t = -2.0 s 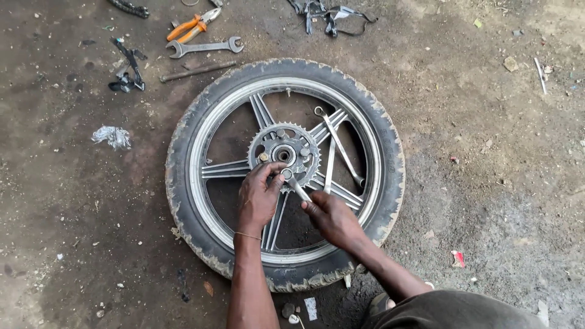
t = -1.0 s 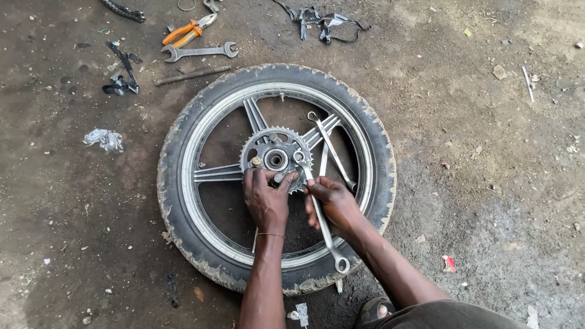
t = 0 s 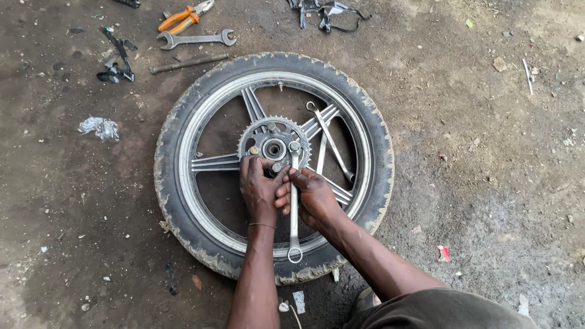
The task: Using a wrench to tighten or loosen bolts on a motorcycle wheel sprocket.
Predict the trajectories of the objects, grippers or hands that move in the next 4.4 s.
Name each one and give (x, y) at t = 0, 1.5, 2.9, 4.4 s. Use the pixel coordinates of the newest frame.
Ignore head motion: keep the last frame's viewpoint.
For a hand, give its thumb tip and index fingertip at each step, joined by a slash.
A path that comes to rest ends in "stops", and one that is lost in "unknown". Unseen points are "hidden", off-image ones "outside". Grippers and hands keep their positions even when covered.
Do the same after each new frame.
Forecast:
long double-ended ring wrench: (294, 203) (289, 91) (283, 92) (307, 94)
left hand: (288, 167)/(270, 166) (288, 168)/(275, 170) (283, 167)/(281, 161) (259, 168)/(242, 159)
right hand: (291, 170)/(286, 178) (272, 32)/(272, 24) (270, 33)/(263, 53) (318, 44)/(318, 31)

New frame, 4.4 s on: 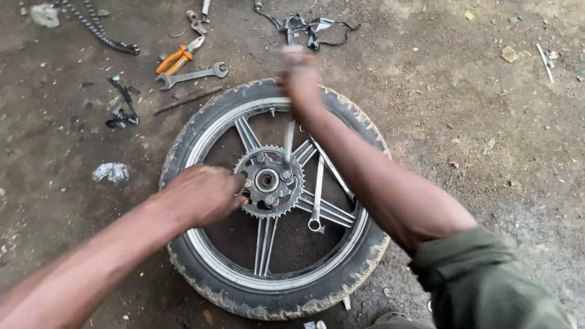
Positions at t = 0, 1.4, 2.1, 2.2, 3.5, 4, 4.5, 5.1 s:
long double-ended ring wrench: (292, 119) (314, 132) (339, 160) (337, 147) (334, 134) (237, 216) (340, 167) (285, 229)
steel sprocket bolt: (286, 175) (293, 177) (287, 176) (290, 177) (296, 169) (270, 178) (292, 173) (256, 184)
left hand: (245, 203)/(227, 196) (279, 169)/(278, 172) (281, 171)/(277, 173) (281, 171)/(277, 173) (262, 210)/(240, 175) (268, 213)/(252, 184) (256, 213)/(235, 179) (254, 213)/(237, 180)
right hand: (295, 69)/(293, 57) (325, 90)/(316, 92) (374, 141)/(365, 140) (362, 125)/(357, 119) (356, 88)/(354, 97) (189, 248)/(189, 250) (371, 161)/(371, 155) (253, 228)/(245, 220)

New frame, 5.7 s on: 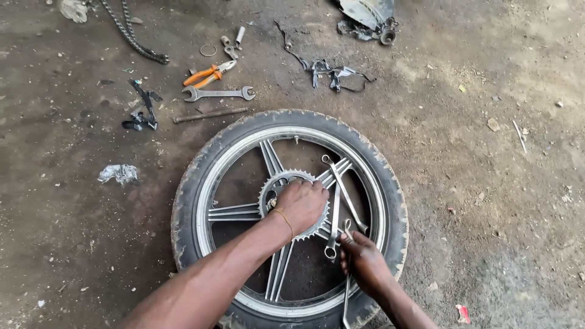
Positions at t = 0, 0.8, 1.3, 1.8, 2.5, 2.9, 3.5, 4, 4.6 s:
long double-ended ring wrench: (348, 277) (347, 268) (345, 267) (345, 266) (344, 267) (344, 265) (330, 259) stops
left hand: (316, 198)/(318, 198) (326, 199)/(305, 205) (318, 193)/(304, 208) (331, 200)/(304, 209) (309, 196)/(313, 198) (318, 198)/(316, 197) (328, 196)/(310, 195) (315, 196)/(316, 195) (326, 197)/(313, 191)
right hand: (342, 238)/(336, 241) (354, 232)/(346, 228) (348, 231)/(343, 230) (348, 230)/(344, 230) (347, 230)/(343, 231) (346, 230)/(341, 231) (326, 229)/(331, 215) stops

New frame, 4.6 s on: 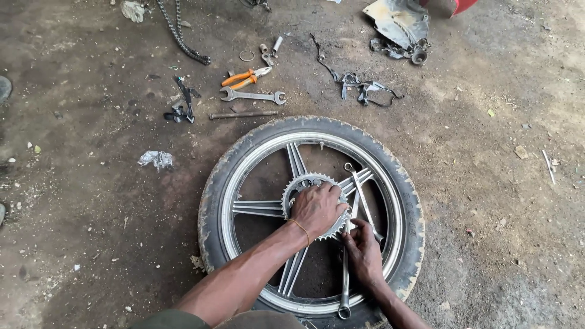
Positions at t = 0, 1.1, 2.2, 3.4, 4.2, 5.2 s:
long double-ended ring wrench: (346, 265) (353, 254) (364, 221) (355, 239) (355, 229) (361, 231)
steel sprocket bolt: hidden hidden (316, 221) (303, 216) (301, 222) (307, 215)
left hand: (348, 203)/(335, 196) (344, 206)/(336, 202) (322, 186)/(311, 188) (300, 206)/(297, 202) (330, 192)/(329, 177) (288, 174)/(295, 181)
right hand: (344, 234)/(350, 222) (356, 222)/(358, 214) (334, 208)/(335, 206) (313, 227)/(321, 231) (323, 223)/(323, 226) (319, 229)/(319, 226)

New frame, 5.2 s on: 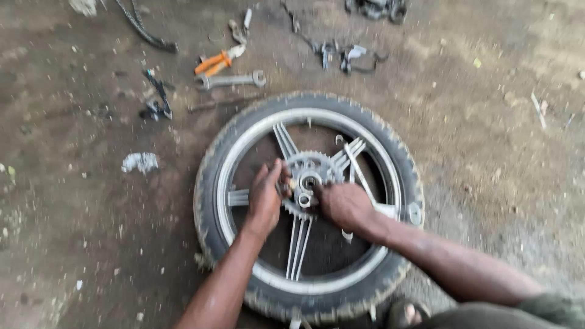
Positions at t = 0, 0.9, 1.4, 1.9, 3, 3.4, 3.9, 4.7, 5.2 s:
long double-ended ring wrench: (359, 207) (354, 215) (354, 208) (343, 196) (345, 203) (346, 189) (342, 163) (254, 151) (314, 231)
brass-coloured sprocket bolt: hidden hidden hidden hidden (292, 187) (293, 185) (290, 175) (290, 180) (290, 184)
left hand: (277, 161)/(286, 167) (286, 172)/(291, 178) (289, 176)/(293, 183) (290, 171)/(299, 181) (284, 186)/(278, 188) (293, 187)/(282, 188) (290, 177)/(279, 182) (310, 258)/(297, 266) (303, 261)/(295, 266)
right hand: (317, 211)/(316, 208) (313, 217)/(319, 212) (316, 216)/(313, 207) (310, 196)/(304, 185) (375, 200)/(364, 207) (374, 173)/(372, 175) (359, 143)/(354, 142) (223, 142)/(226, 121) (314, 295)/(315, 280)

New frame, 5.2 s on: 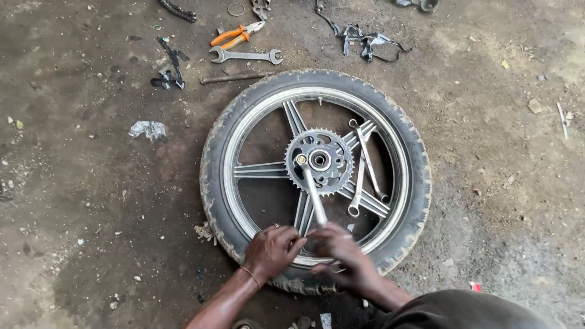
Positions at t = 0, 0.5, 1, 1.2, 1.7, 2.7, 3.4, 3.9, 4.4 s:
long double-ended ring wrench: (319, 210) (331, 115) (299, 213) (360, 187) (336, 190) (324, 208) (349, 139) (264, 176) (316, 206)
brass-coloured sprocket bolt: (301, 160) (302, 156) (305, 158) (303, 157) (303, 157) (316, 151) (302, 158) (303, 151) (302, 151)
left hand: (303, 240)/(294, 244) (306, 235)/(296, 244) (280, 232)/(288, 231) (304, 235)/(295, 241) (289, 165)/(288, 170) (306, 154)/(306, 151) (302, 158)/(300, 161) (284, 162)/(281, 168) (290, 172)/(284, 166)
right hand: (311, 273)/(314, 259) (341, 81)/(337, 80) (283, 220)/(284, 216) (368, 192)/(347, 192) (322, 186)/(327, 189) (317, 202)/(312, 210) (375, 121)/(395, 122) (213, 193)/(225, 200) (317, 234)/(324, 226)

